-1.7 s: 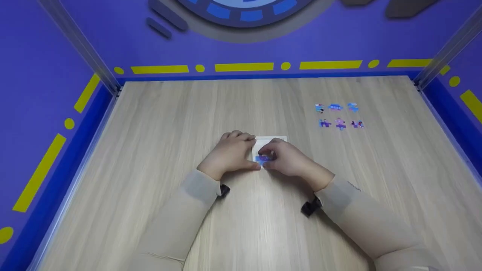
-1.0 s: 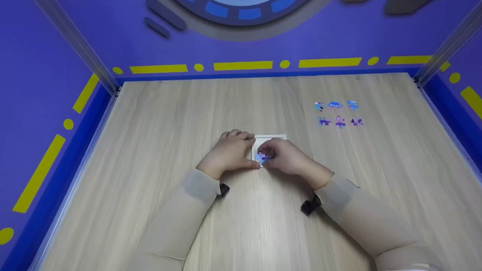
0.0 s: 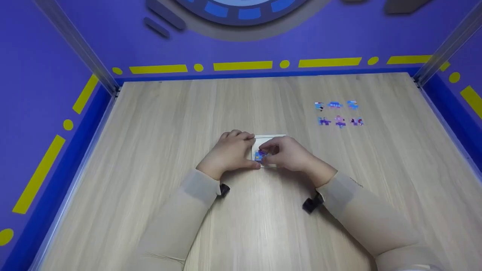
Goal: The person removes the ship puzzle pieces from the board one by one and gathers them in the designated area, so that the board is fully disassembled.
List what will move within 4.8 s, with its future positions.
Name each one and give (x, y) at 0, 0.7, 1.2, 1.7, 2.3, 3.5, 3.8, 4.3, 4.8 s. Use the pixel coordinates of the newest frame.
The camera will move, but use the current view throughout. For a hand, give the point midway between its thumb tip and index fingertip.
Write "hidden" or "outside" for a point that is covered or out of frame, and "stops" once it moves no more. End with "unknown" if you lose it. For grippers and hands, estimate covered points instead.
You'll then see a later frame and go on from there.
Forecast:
blue and purple corner puzzle piece: (260, 155) (271, 137) (300, 133) (316, 134) (324, 135) stops
right hand: (264, 158) (275, 141) (304, 138) (322, 140) (330, 140) (323, 139) (312, 139) (288, 133) (279, 146)

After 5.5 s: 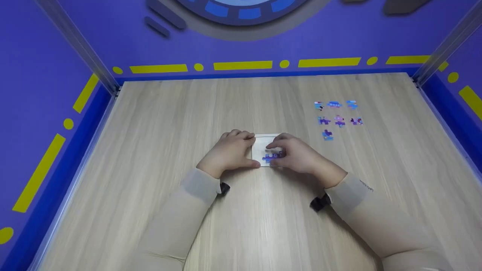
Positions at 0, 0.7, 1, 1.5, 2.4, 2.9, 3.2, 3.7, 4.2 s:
wide blue ship-hull puzzle piece: (270, 158) (270, 158) (269, 158) (270, 158) (271, 147) (276, 141) (288, 132) (319, 125) (333, 127)
right hand: (272, 159) (272, 163) (272, 162) (272, 162) (272, 152) (280, 139) (296, 134) (326, 125) (343, 127)

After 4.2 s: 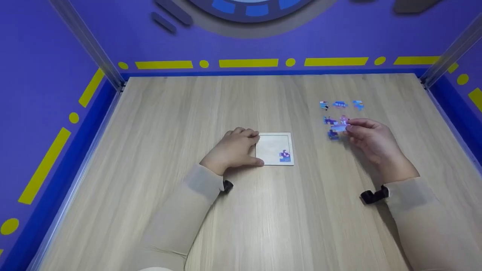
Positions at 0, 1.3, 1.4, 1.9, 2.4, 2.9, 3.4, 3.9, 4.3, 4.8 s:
wide blue ship-hull puzzle piece: (339, 127) (349, 135) stops
right hand: (349, 128) (358, 135) (359, 135) (358, 134) (352, 127) (322, 122) (306, 124) (293, 136) (285, 149) (285, 157)

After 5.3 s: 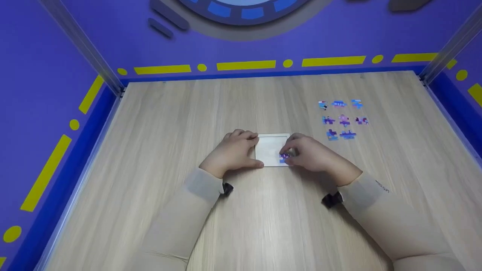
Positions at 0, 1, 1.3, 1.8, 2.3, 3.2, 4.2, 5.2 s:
corner puzzle piece with pink lifebuoy: (284, 157) (284, 157) (283, 157) (284, 157) (284, 153) (295, 141) (353, 126) (380, 129)
right hand: (286, 161) (286, 161) (286, 162) (285, 162) (285, 159) (296, 144) (355, 126) (380, 129)

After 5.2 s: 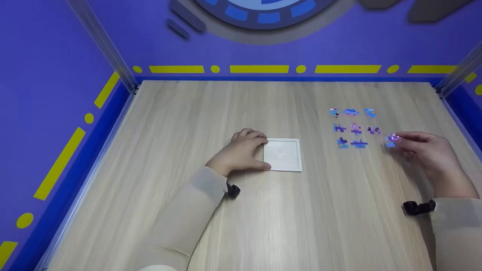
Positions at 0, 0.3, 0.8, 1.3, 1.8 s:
corner puzzle piece with pink lifebuoy: (392, 140) (393, 143) (382, 144) (378, 143) (377, 143)
right hand: (392, 140) (393, 142) (384, 144) stops

